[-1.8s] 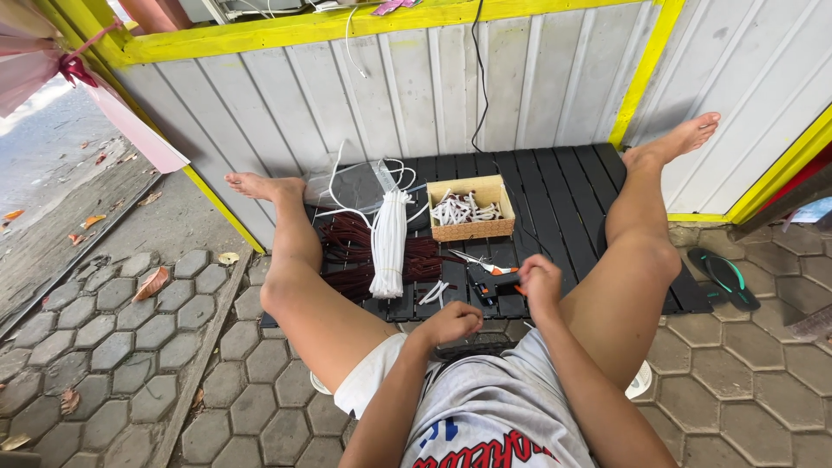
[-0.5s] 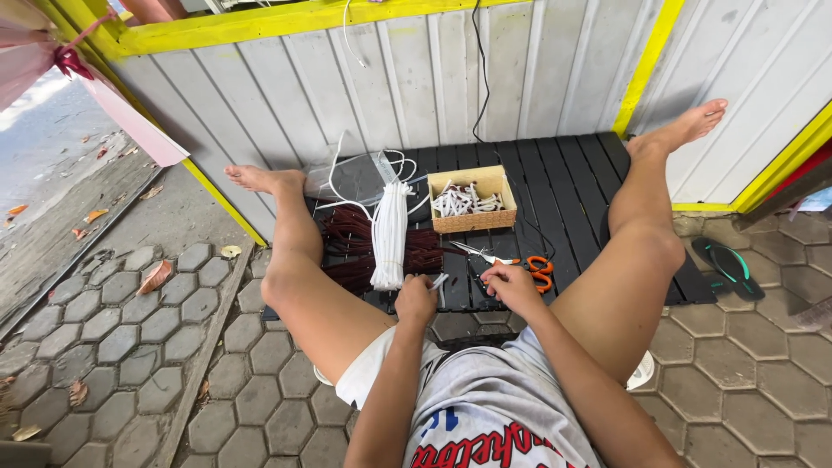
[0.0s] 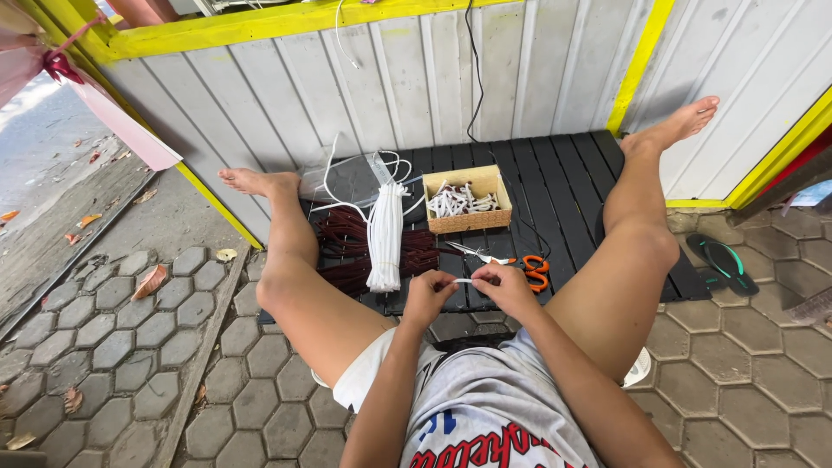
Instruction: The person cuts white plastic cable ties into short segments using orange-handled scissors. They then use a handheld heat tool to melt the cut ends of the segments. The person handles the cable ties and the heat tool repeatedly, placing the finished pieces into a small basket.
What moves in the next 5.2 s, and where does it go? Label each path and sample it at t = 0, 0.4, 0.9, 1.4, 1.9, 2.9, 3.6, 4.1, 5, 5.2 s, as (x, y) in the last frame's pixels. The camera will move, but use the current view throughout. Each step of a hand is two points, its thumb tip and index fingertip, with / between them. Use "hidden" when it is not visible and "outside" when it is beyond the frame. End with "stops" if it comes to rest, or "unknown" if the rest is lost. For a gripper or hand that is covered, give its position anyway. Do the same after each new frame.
black hot glue gun: (478, 285) (478, 285) (478, 285) (478, 285) (478, 285) (478, 285) hidden hidden (492, 248) (487, 256)
short white tie segment: (463, 281) (471, 278) (481, 269) (488, 273) (472, 277) (463, 275) (472, 279) (471, 284) (439, 272) (440, 270)
left hand: (455, 284)/(456, 280) (466, 288)/(465, 286) (477, 284)/(480, 283) (484, 289)/(480, 299) (474, 281)/(473, 280) (456, 280)/(460, 279) (471, 288)/(475, 290) (471, 286)/(476, 290) (436, 284)/(440, 276) (439, 283)/(440, 275)
right hand: (474, 283)/(470, 276) (481, 273)/(481, 272) (488, 259)/(492, 262) (495, 259)/(498, 262) (477, 271)/(479, 272) (479, 276)/(478, 261) (478, 272)/(481, 277) (481, 272)/(485, 276) (495, 269)/(495, 247) (487, 264)/(493, 279)

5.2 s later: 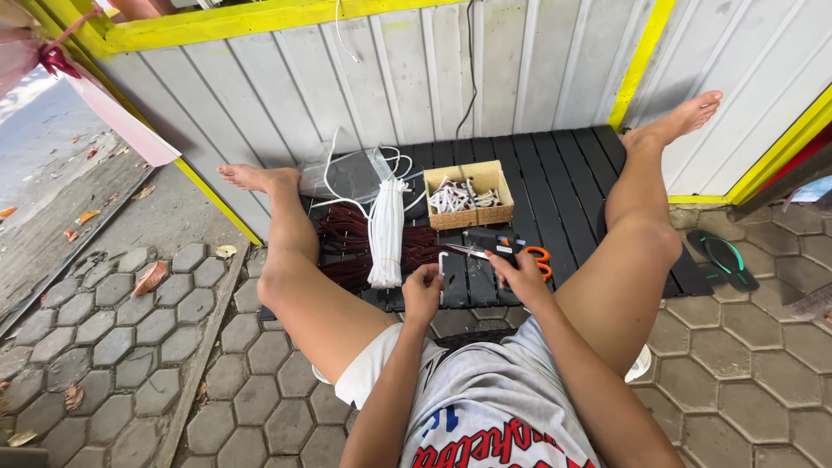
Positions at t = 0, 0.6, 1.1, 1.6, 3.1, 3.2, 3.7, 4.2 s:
black hot glue gun: (491, 243) (487, 254) (485, 255) (485, 256) (492, 254) (495, 252) (494, 254) (500, 275)
short white tie segment: (441, 263) (446, 263) (446, 262) (446, 263) (457, 269) (457, 271) (378, 270) (363, 265)
left hand: (439, 276)/(441, 268) (443, 275)/(446, 270) (443, 276)/(447, 271) (442, 275)/(446, 271) (448, 280)/(451, 275) (444, 280)/(448, 277) (381, 268)/(380, 264) (373, 271)/(370, 271)
right hand: (488, 256)/(494, 272) (479, 264)/(494, 284) (475, 265)/(494, 288) (475, 266)/(494, 289) (481, 263)/(495, 281) (480, 264)/(494, 282) (490, 266)/(496, 251) (467, 283)/(463, 271)

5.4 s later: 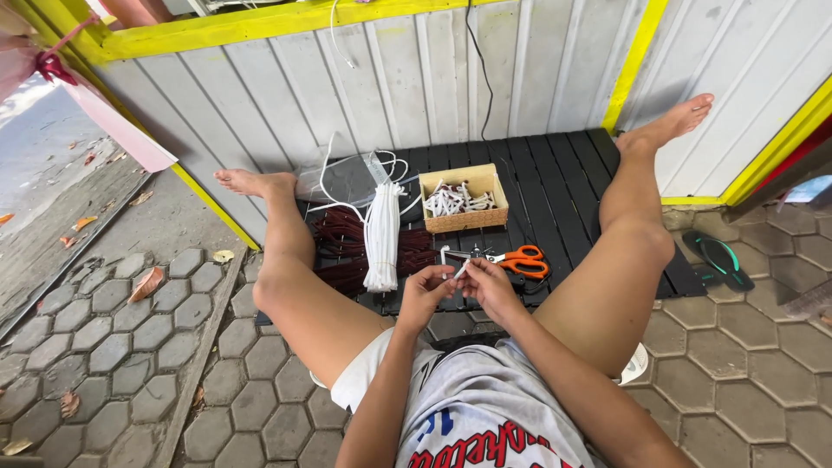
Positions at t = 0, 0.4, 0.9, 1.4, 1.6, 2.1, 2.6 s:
short white tie segment: (443, 256) (438, 254) (424, 247) (433, 254) (429, 253) (438, 257) (450, 258)
short white tie segment: (462, 269) (458, 271) (450, 280) (454, 265) (448, 273) (447, 279) (448, 285)
left hand: (459, 282)/(455, 270) (452, 278)/(448, 268) (440, 271)/(434, 259) (433, 264)/(441, 262) (432, 264)/(437, 261) (432, 264)/(440, 273) (440, 267)/(447, 278)
right hand: (466, 266)/(462, 268) (466, 266)/(463, 264) (461, 281)/(459, 286) (470, 268)/(467, 271) (462, 274)/(459, 278) (457, 281)/(454, 283) (454, 291)/(458, 296)

